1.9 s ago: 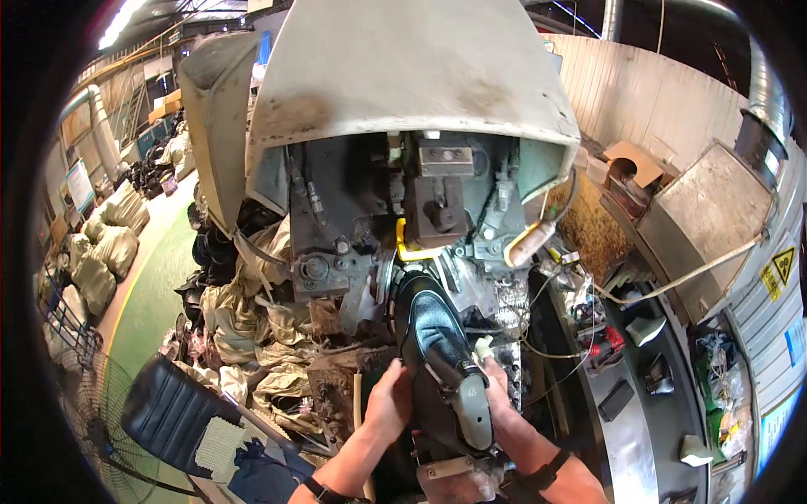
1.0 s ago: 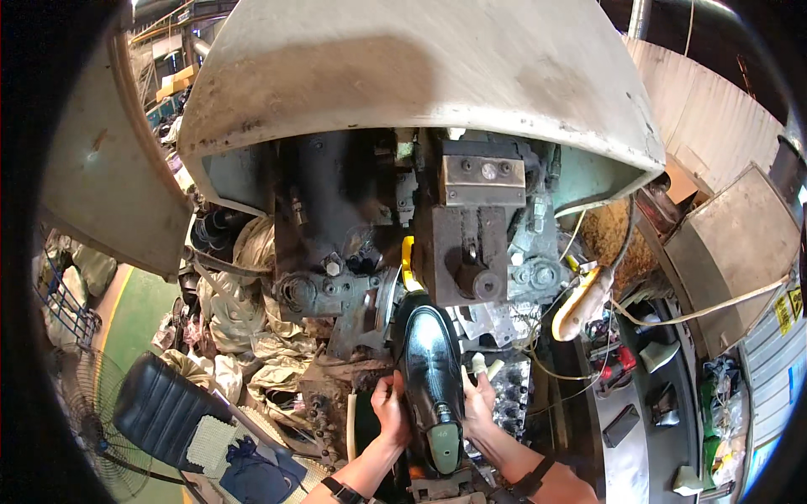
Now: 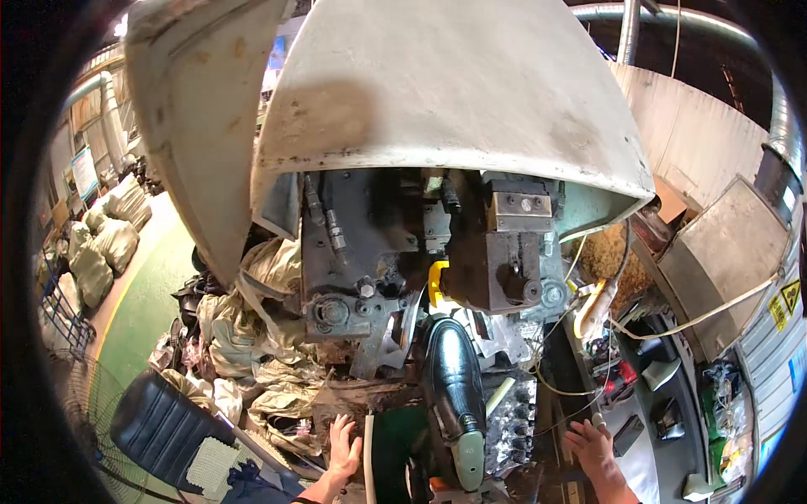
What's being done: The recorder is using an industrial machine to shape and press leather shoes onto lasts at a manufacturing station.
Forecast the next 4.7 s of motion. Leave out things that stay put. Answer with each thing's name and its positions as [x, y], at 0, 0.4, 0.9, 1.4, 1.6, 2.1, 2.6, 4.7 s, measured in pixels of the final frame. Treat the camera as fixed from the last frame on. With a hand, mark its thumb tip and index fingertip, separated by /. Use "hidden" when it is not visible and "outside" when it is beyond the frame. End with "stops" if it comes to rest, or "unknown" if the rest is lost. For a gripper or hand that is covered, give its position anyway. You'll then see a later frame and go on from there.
green shoe last: [697, 486] [697, 486] [697, 486] [697, 486] [697, 486] [697, 486] [697, 486] outside
left hand: [360, 442]/[353, 425] [430, 467]/[403, 454] [263, 497]/[265, 479] [528, 460]/[545, 448] [604, 488]/[601, 490] outside outside outside
right hand: [591, 421]/[588, 420] [564, 413]/[571, 395] outside/[507, 487] outside outside unknown

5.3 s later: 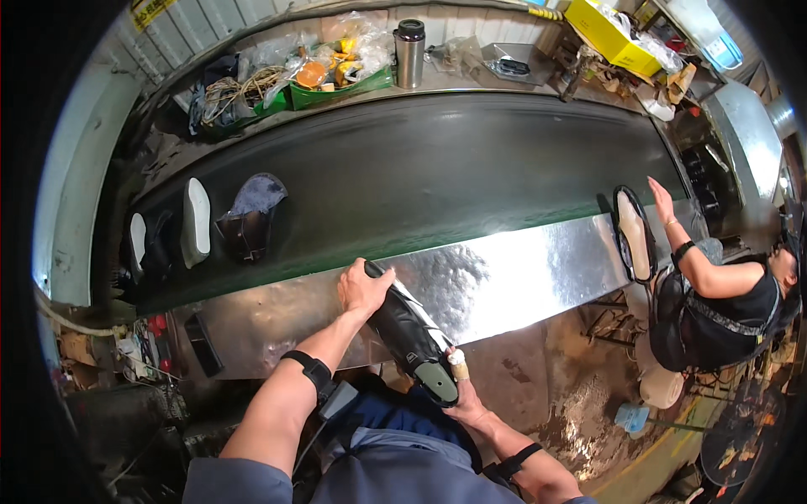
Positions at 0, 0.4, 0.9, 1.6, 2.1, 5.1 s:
black leather shoe upper: [406, 330] [378, 357] [323, 360] [320, 330] [310, 353] [444, 288]
green shoe last: [432, 377] [411, 421] [367, 407] hidden hidden [397, 319]
black leather shoe upper: [251, 217] [251, 217] [251, 217] [251, 217] [251, 217] [330, 352]
green shoe last: [195, 222] [195, 222] [195, 222] [195, 222] [195, 222] [285, 295]
left hand: [392, 272]/[369, 268] [319, 284]/[316, 289] [264, 304]/[267, 307] [336, 426]/[265, 353] [343, 452]/[313, 443] [244, 308]/[279, 316]
right hand: [437, 406]/[446, 358] [410, 343]/[430, 302] [397, 437]/[373, 367] [394, 420]/[381, 399] [383, 446]/[370, 436] [371, 416]/[336, 403]

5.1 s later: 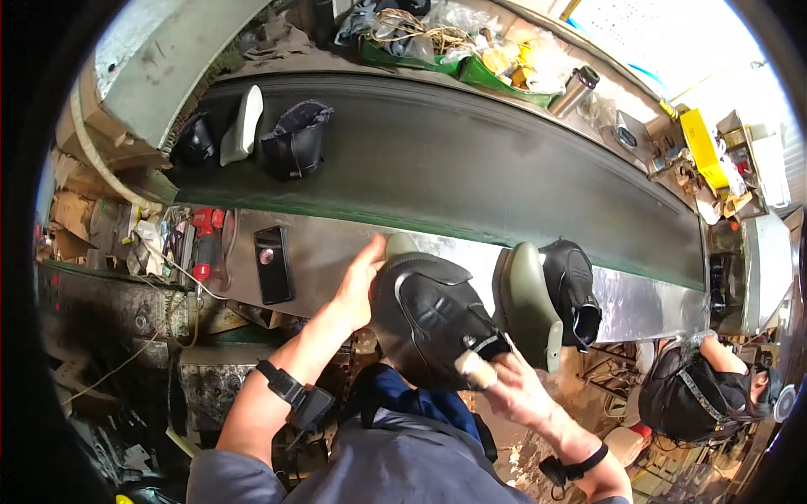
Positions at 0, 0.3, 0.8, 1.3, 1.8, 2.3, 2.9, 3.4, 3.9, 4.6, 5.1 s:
black leather shoe upper: [431, 318] [451, 319] [432, 317] [396, 366] outside outside outside outside outside outside hidden
green shoe last: [401, 246] [408, 242] [450, 356] [435, 398] outside outside [208, 499] [225, 498] [227, 497] outside hidden
left hand: [385, 244]/[414, 265] [423, 251]/[425, 262] [389, 255]/[375, 260] [355, 289]/[342, 289] [172, 466]/[178, 458] outside outside/[192, 499] [196, 500]/[194, 490] [244, 480]/[247, 482] outside outside
right hand: [487, 386]/[470, 368] [461, 405]/[462, 386] [435, 379]/[470, 326] [443, 412]/[438, 359] [260, 451]/[241, 419] outside/[187, 479] [174, 481]/[170, 459] [177, 471]/[172, 452] [174, 471]/[176, 457] outside/[181, 489] outside

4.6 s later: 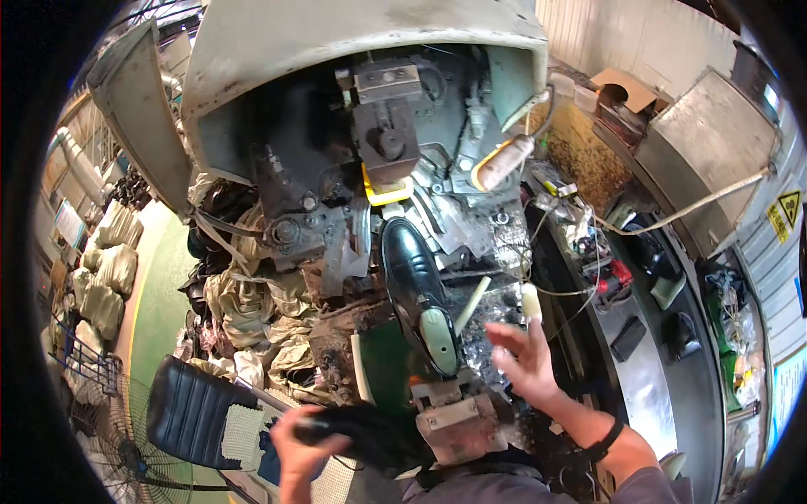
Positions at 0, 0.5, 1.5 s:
black leather shoe on green last: [359, 437] [560, 408] [717, 490]
left hand: [343, 436]/[318, 411] [422, 317]/[442, 310] [599, 358]/[593, 348]
right hand: [496, 361]/[515, 313] [544, 476]/[576, 390] [664, 369]/[674, 386]

